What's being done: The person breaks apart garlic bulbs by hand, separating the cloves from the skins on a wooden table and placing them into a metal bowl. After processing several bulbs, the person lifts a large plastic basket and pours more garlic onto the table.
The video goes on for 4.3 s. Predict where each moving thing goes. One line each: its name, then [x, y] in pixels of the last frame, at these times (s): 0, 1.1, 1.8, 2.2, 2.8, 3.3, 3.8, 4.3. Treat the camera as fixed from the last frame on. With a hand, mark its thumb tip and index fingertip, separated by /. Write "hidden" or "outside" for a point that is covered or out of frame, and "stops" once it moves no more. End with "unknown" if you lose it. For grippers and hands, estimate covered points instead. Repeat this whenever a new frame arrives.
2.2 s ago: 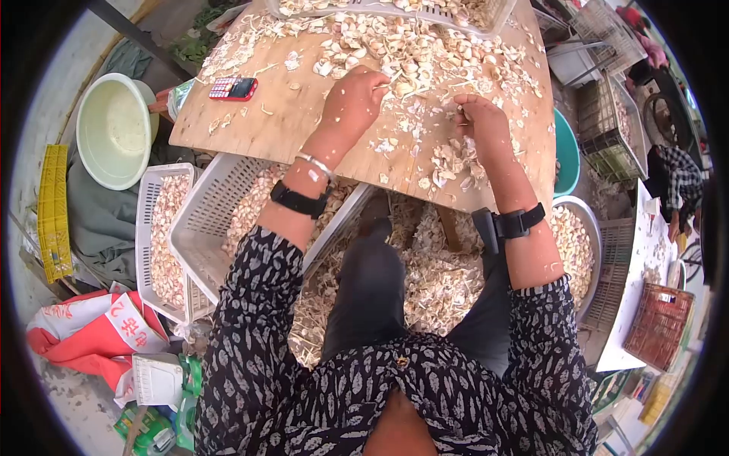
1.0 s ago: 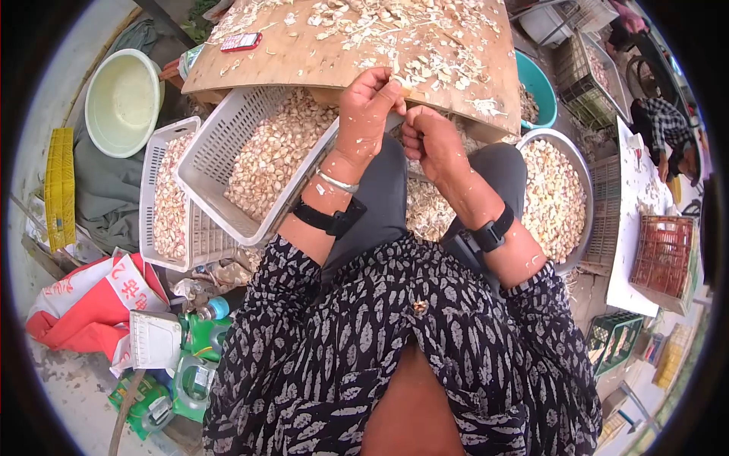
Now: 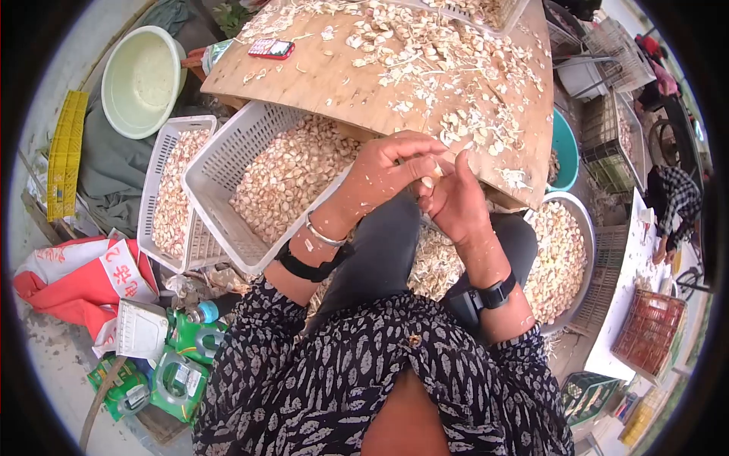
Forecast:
garlic piece with dry stem: [431, 178] [511, 90] hidden hidden hidden hidden hidden hidden
left hand: [419, 149]/[429, 136] [499, 91]/[503, 63] [340, 272]/[327, 300] [335, 77]/[332, 69] [439, 87]/[443, 69] [433, 88]/[435, 84] [331, 143]/[329, 138] [402, 202]/[401, 195]
right hand: [457, 150]/[433, 151] [503, 84]/[499, 82] [473, 63]/[467, 57] [484, 97]/[475, 94] [457, 90]/[453, 91] [437, 90]/[431, 93] [497, 117]/[498, 118] [518, 123]/[515, 120]

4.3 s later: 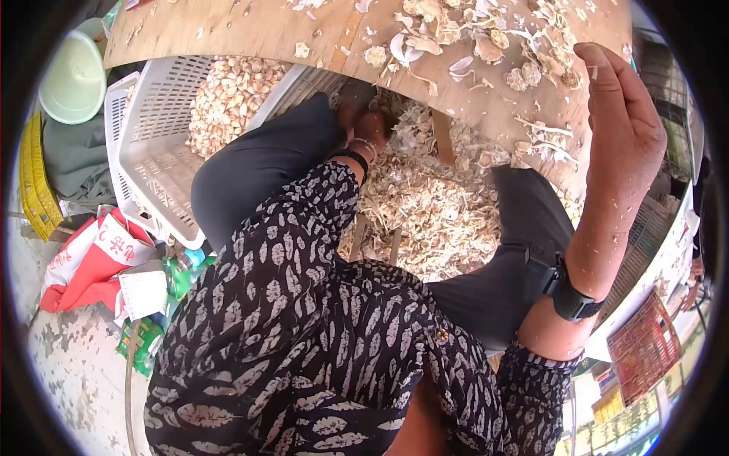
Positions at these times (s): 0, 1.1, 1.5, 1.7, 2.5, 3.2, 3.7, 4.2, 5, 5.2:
left hand: [385, 117]/[384, 106] [164, 34]/[163, 18] unknown
right hand: [595, 57]/[587, 44] [606, 46]/[587, 22] outside outside outside outside outside outside unknown

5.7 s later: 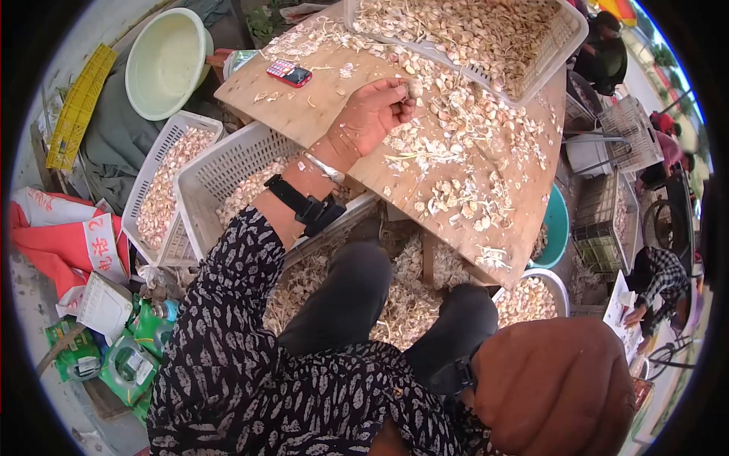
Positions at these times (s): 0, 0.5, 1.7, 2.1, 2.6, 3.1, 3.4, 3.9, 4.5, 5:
white garlic bulb piece: [317, 249] [206, 243] hidden hidden hidden hidden hidden hidden hidden hidden
left hand: [399, 90]/[407, 88] [199, 256]/[187, 250] [421, 101]/[429, 100] [322, 123]/[325, 116] [438, 107]/[441, 104] outside [342, 180]/[350, 168] [437, 136]/[441, 133] outside [314, 160]/[313, 143]
right hand: outside [217, 227]/[216, 224] [490, 166]/[480, 166] [489, 176]/[482, 167] [490, 170]/[485, 163] [482, 173]/[474, 165] [499, 175]/[492, 168] [489, 169]/[480, 165] [485, 160]/[480, 159] [457, 149]/[462, 150]

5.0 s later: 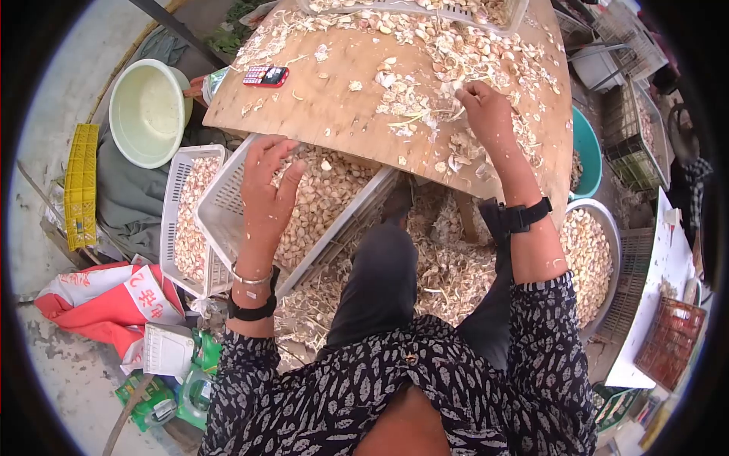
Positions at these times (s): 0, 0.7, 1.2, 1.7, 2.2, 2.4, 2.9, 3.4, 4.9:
garlic clove: hidden [480, 158] [337, 415] hidden hidden hidden hidden hidden hidden
left hand: [306, 157]/[301, 140] [466, 151]/[481, 146] [303, 384]/[324, 353] [384, 61]/[388, 56] [332, 107]/[338, 99] [352, 83]/[353, 72] [384, 52]/[387, 46] [411, 67]/[413, 61] [506, 146]/[513, 137]
right hand: [459, 95]/[465, 95] [492, 118]/[490, 115] [476, 110]/[468, 93] [474, 102]/[465, 100] [483, 105]/[473, 102] [488, 110]/[481, 95] [485, 111]/[479, 82] [508, 109]/[501, 81] [494, 160]/[487, 143]

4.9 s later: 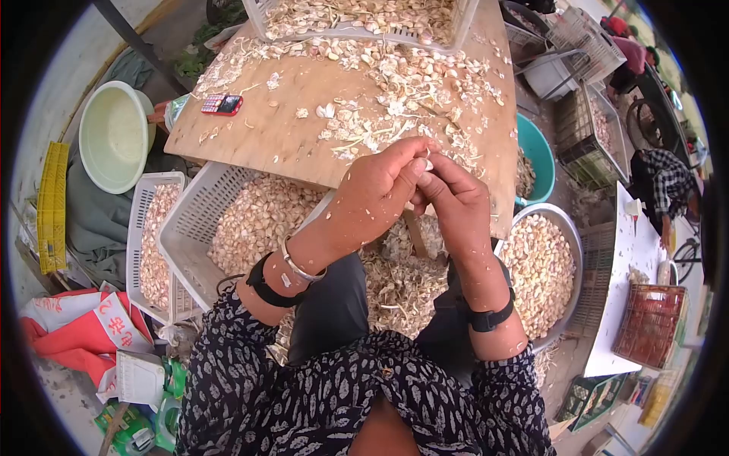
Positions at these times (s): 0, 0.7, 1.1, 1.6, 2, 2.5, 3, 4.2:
garlic clove: [426, 164] [480, 147] [508, 139] [467, 121] hidden hidden hidden hidden
papery garlic bulb: hidden hidden hidden hidden hidden [425, 92] [464, 254] hidden
left hand: [424, 159]/[435, 150] [395, 89]/[394, 87] [408, 79]/[409, 76] [398, 72]/[397, 66] [263, 449]/[253, 448] [234, 166]/[226, 153] [464, 264]/[462, 238] [350, 113]/[353, 109]
right hand: [418, 174]/[412, 159] [570, 238]/[559, 249] [517, 141]/[495, 134] [466, 124]/[456, 116] [364, 109]/[363, 106] [420, 90]/[413, 79] [482, 256]/[472, 240] [404, 87]/[399, 84]

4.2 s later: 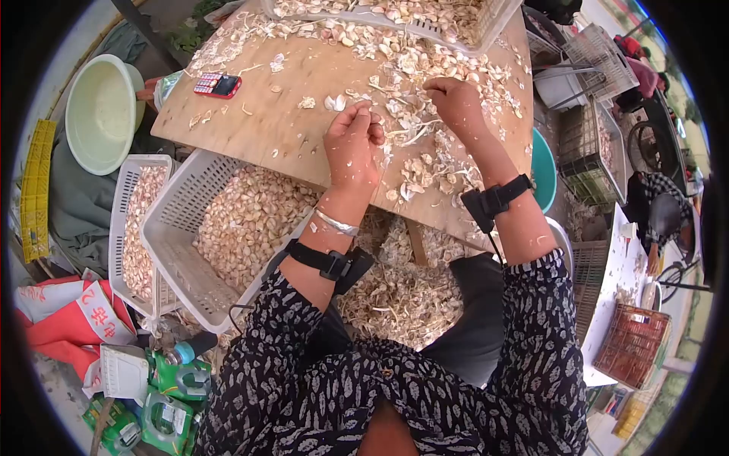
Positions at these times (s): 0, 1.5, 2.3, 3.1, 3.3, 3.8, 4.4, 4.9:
garlic clove: hidden hidden hidden [459, 137] [441, 135] hidden hidden hidden
left hand: [371, 113]/[373, 108] [378, 117]/[383, 119] [378, 109]/[384, 110] [425, 127]/[432, 123] [418, 126]/[439, 130] [323, 160]/[333, 157] [379, 107]/[380, 103] [334, 130]/[327, 122]
right hand: [429, 89]/[424, 84] [451, 97]/[447, 102] [426, 85]/[424, 85] [468, 129]/[462, 129] [453, 130]/[447, 122] [476, 151]/[471, 153] [469, 141]/[467, 138] [503, 161]/[499, 153]

